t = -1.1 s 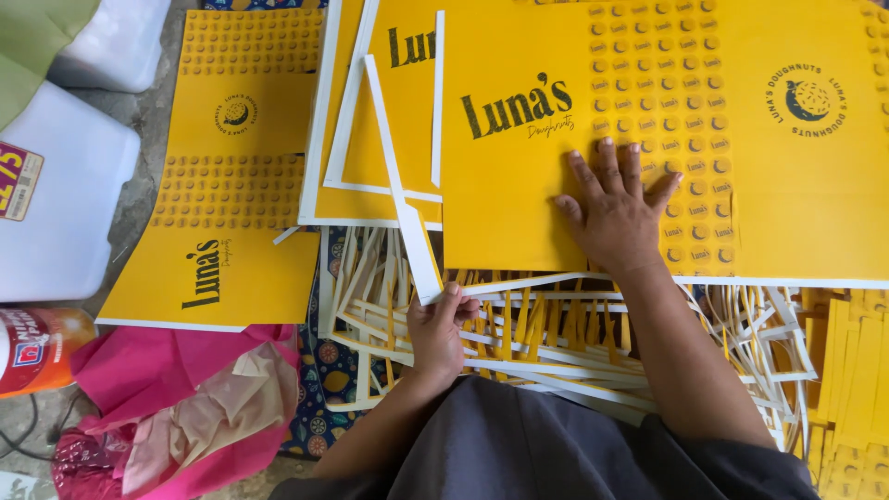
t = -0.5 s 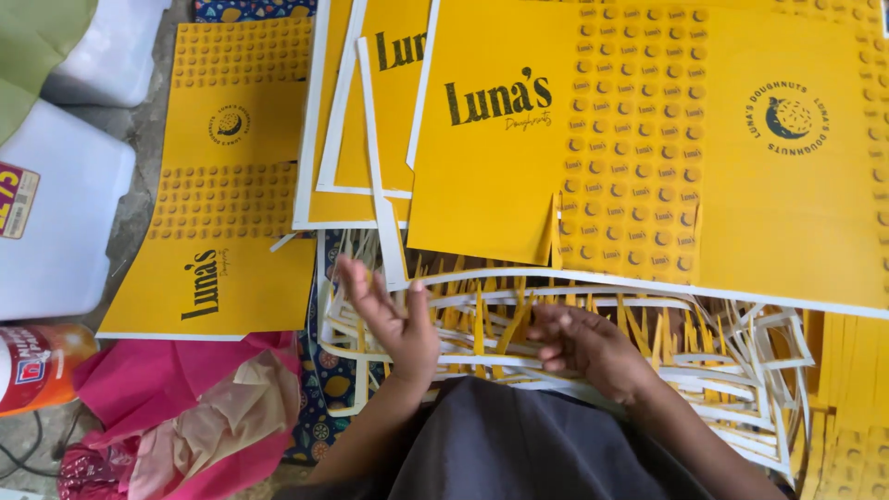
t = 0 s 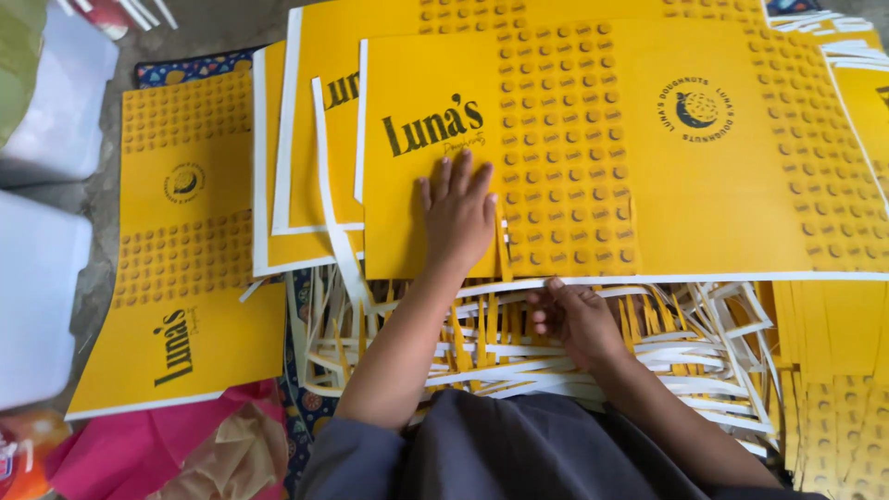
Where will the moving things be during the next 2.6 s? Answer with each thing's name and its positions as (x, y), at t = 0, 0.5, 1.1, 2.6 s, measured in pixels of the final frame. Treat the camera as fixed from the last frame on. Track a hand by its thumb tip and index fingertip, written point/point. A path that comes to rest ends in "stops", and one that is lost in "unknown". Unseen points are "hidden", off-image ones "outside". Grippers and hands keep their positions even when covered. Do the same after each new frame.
yellow Luna's doughnut box sheet: (642, 153) (623, 155) (590, 168) (508, 170)
long white paper trim strip: (486, 289) (506, 307) (528, 305) (641, 305)
left hand: (492, 201)/(489, 171) (481, 204)/(478, 172) (454, 210)/(451, 182) (637, 251)/(635, 199)
right hand: (553, 280)/(540, 296) (595, 293)/(577, 305) (614, 293)/(604, 309) (639, 314)/(623, 325)

